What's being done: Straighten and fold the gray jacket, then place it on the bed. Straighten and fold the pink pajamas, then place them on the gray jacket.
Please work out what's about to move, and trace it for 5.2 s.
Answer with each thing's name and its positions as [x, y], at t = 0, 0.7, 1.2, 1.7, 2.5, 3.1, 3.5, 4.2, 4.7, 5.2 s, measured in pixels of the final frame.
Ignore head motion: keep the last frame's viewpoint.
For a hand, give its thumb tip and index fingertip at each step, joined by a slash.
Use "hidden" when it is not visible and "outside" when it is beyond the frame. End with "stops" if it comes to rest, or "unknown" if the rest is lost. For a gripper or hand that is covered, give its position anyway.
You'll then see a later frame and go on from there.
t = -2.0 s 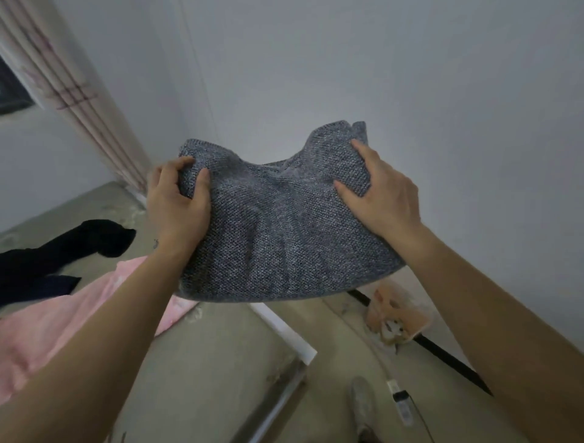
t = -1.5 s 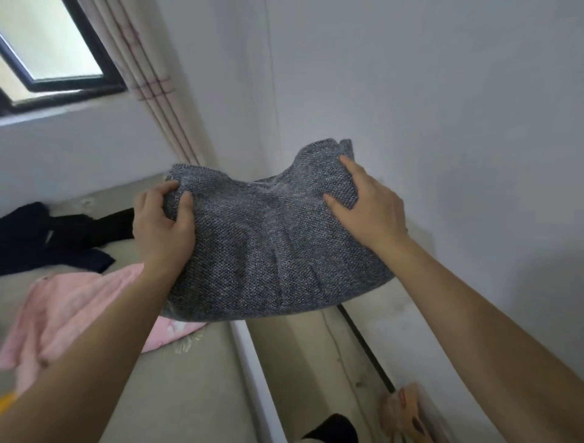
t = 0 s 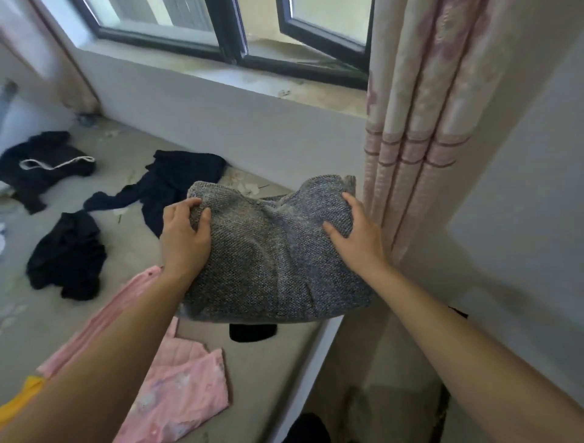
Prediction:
gray knit jacket: [276, 256] [302, 216] [300, 220] [300, 220] [300, 220] [300, 220] [300, 220] hidden hidden hidden
pink hooded pajamas: [160, 375] [160, 375] [160, 375] [160, 375] [160, 375] [160, 375] [160, 375] [145, 398] [188, 383] [147, 441]
left hand: [206, 210]/[198, 201] [265, 180]/[261, 177] [301, 202]/[295, 185] [294, 204]/[285, 194] [193, 344]/[176, 331] outside outside outside outside outside
right hand: [324, 223]/[342, 194] [340, 220]/[355, 218] [309, 226]/[331, 208] [311, 234]/[328, 217] [264, 296]/[264, 264] outside outside outside [159, 423]/[193, 407] outside/[172, 435]

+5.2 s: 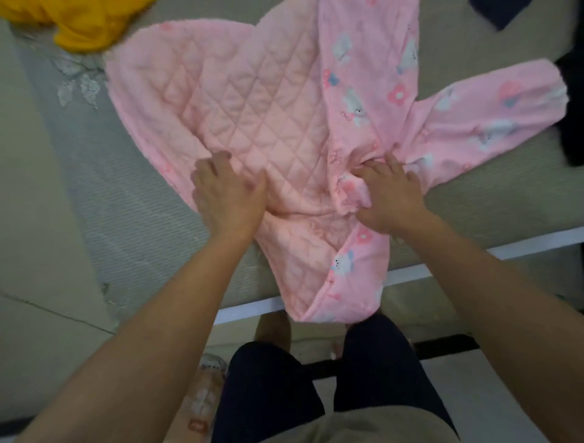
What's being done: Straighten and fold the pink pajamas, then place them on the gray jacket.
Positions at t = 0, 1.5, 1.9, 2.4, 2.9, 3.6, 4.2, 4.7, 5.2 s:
pink hooded pajamas: [306, 142] [285, 111] [280, 119] [321, 128] [339, 132] [298, 141] [292, 135] [292, 135] [302, 150]
left hand: [262, 172]/[228, 161] [244, 135]/[243, 121] [185, 180]/[153, 185] [270, 209]/[275, 205] [230, 140]/[248, 163] [136, 136]/[60, 130] [278, 164]/[255, 128] [283, 172]/[261, 130] [264, 262]/[256, 252]
right hand: [355, 209]/[356, 166] [319, 166]/[309, 147] [302, 186]/[311, 159] [293, 93]/[300, 124] [321, 144]/[330, 144] [287, 174]/[295, 146] [317, 160]/[334, 123] [312, 162]/[319, 126] [342, 214]/[323, 197]

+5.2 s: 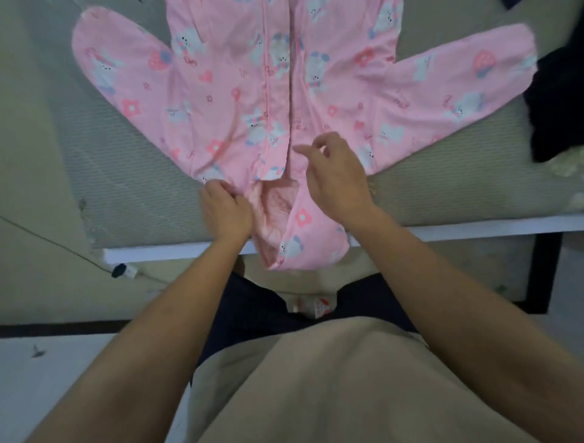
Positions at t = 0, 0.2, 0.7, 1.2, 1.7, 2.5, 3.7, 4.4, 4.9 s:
pink hooded pajamas: [290, 96] [287, 91] [286, 104] [289, 101] [299, 82] [295, 83] [308, 100] [307, 102] [307, 86]
left hand: [238, 202]/[232, 192] [268, 239]/[253, 233] [266, 255]/[263, 244] [313, 179]/[311, 139] [238, 102]/[234, 90] [145, 49]/[125, 32] [294, 109]/[284, 69] [289, 197]/[297, 167] [282, 132]/[270, 139]
right hand: [317, 167]/[303, 147] [299, 242]/[292, 215] [324, 251]/[323, 241] [420, 131]/[417, 137] [353, 74]/[353, 22] [346, 121]/[329, 85] [350, 73]/[359, 38] [362, 185]/[358, 163] [363, 129]/[381, 120]

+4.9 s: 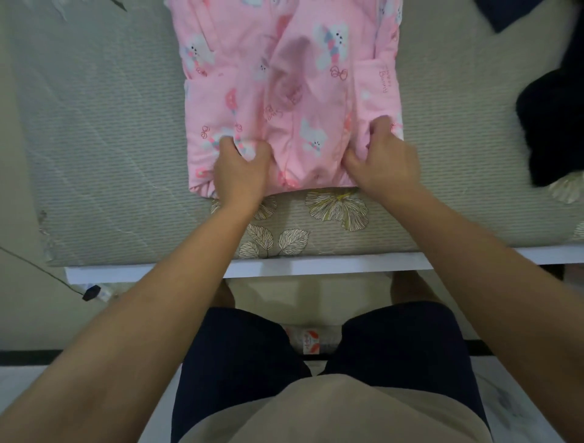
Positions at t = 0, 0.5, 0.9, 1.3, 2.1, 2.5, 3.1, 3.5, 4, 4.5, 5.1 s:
pink hooded pajamas: [292, 96] [293, 99] [296, 98] [296, 100] [320, 154] [322, 120] [320, 109] [330, 165] [416, 46] hidden hidden
left hand: [263, 141]/[250, 149] [258, 120]/[269, 122] [301, 104]/[277, 98] [291, 90]/[279, 83] [325, 152]/[324, 168] [297, 149]/[302, 59] [296, 60]/[273, 42] [307, 116]/[284, 113] outside unknown
right hand: [351, 142]/[370, 134] [368, 128]/[349, 98] [335, 103]/[350, 125] [318, 152]/[325, 107] [346, 207]/[348, 198] [354, 129]/[363, 113] [341, 66]/[367, 49] [344, 133]/[377, 110] [471, 32]/[518, 28] unknown

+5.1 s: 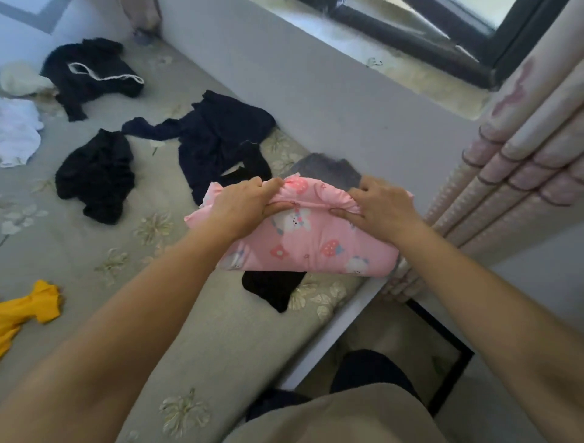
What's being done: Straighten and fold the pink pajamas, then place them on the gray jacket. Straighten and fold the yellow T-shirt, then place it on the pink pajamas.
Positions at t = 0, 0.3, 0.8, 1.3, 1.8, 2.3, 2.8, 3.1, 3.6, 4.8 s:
pink hooded pajamas: [306, 230] [352, 207] [357, 193] [357, 194] [357, 194] [357, 194] [357, 194] [357, 194] hidden hidden
yellow T-shirt: [23, 312] [23, 312] [23, 312] [23, 312] [23, 312] [23, 312] [23, 312] [23, 312] [23, 312] [55, 375]
left hand: [292, 202]/[278, 182] [354, 174]/[331, 170] [365, 167]/[358, 156] [360, 196]/[350, 184] [338, 177]/[329, 167] [123, 246]/[90, 221] outside outside outside [51, 440]/outside
right hand: [333, 211]/[359, 206] [379, 192]/[397, 189] [381, 187]/[393, 202] [360, 238]/[372, 203] [361, 207]/[368, 187] [229, 218]/[228, 172] [74, 262]/[42, 210] [33, 312]/[18, 271] [14, 354]/[8, 324] [76, 362]/[55, 356]

